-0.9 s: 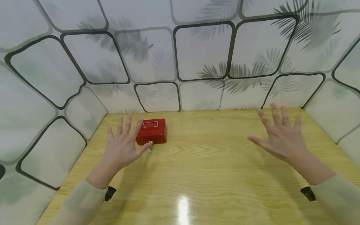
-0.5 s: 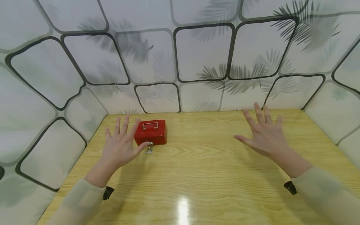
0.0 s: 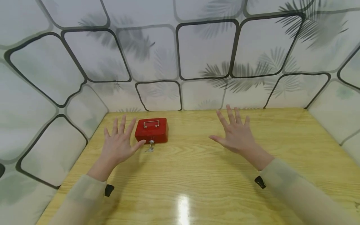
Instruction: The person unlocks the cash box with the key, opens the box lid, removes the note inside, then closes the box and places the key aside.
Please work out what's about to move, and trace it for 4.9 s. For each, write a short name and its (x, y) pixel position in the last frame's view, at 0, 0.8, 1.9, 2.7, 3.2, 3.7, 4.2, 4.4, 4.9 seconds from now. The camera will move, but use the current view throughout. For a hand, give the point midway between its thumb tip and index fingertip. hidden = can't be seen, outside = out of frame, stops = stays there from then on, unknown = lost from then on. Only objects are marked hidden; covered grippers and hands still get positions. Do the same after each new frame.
red metal cash box: (152, 131) (152, 131) (152, 131) (152, 131) (159, 131) (171, 131) (183, 132) (188, 132) (198, 132)
small silver keys on a ring: (151, 147) (151, 147) (151, 147) (151, 147) (159, 147) (171, 147) (183, 148) (187, 148) (198, 148)

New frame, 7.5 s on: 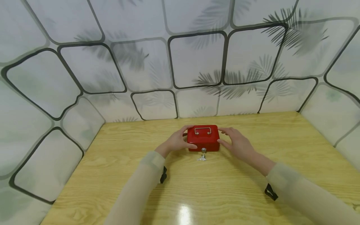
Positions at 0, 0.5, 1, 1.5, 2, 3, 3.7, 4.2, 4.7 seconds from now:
right hand: (218, 136) (214, 152) (205, 155) (203, 155) (203, 156) (204, 155) (205, 155) (205, 154) (217, 147)

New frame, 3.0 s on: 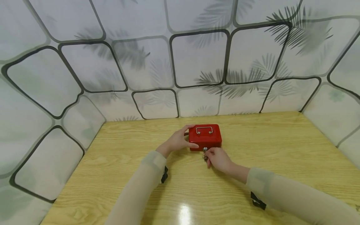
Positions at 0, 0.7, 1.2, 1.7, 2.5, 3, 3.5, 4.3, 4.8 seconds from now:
right hand: (205, 155) (206, 154) (206, 154) (218, 147) (219, 131) (214, 133) stops

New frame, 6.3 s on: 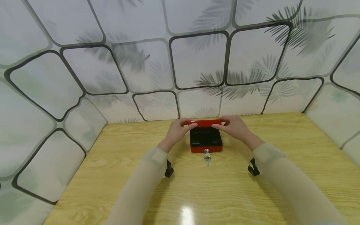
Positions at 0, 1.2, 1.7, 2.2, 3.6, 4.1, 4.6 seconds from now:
left hand: (195, 123) (194, 111) (191, 111) (185, 118) (193, 139) stops
right hand: (214, 125) (213, 112) (216, 111) (222, 117) (203, 140) stops

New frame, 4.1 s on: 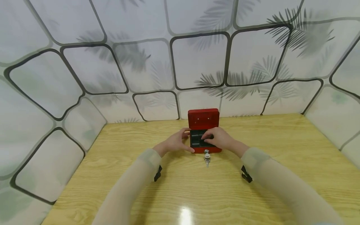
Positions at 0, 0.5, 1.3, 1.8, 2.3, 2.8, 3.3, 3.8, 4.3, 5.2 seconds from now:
black plastic coin tray: (202, 139) (202, 139) (203, 137) (216, 133) (234, 128) (242, 125) (239, 128) (239, 129) (243, 129) (243, 129)
right hand: (203, 141) (203, 141) (205, 138) (219, 135) (237, 130) (244, 127) (240, 129) (240, 130) (233, 126) (207, 136)

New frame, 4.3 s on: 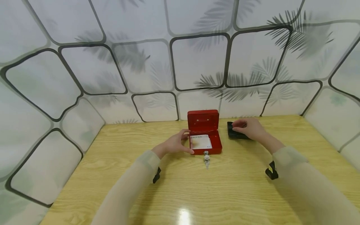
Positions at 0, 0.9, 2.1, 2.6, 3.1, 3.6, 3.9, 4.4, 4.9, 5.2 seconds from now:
yellowish-white paper note: (201, 142) (201, 142) (199, 142) (200, 143) (200, 143) (202, 142) (204, 141) (212, 133) (230, 139) (237, 142)
right hand: (232, 127) (207, 138) (200, 141) (200, 140) (199, 140) (200, 139) (201, 136) (209, 127) (226, 131) (232, 135)

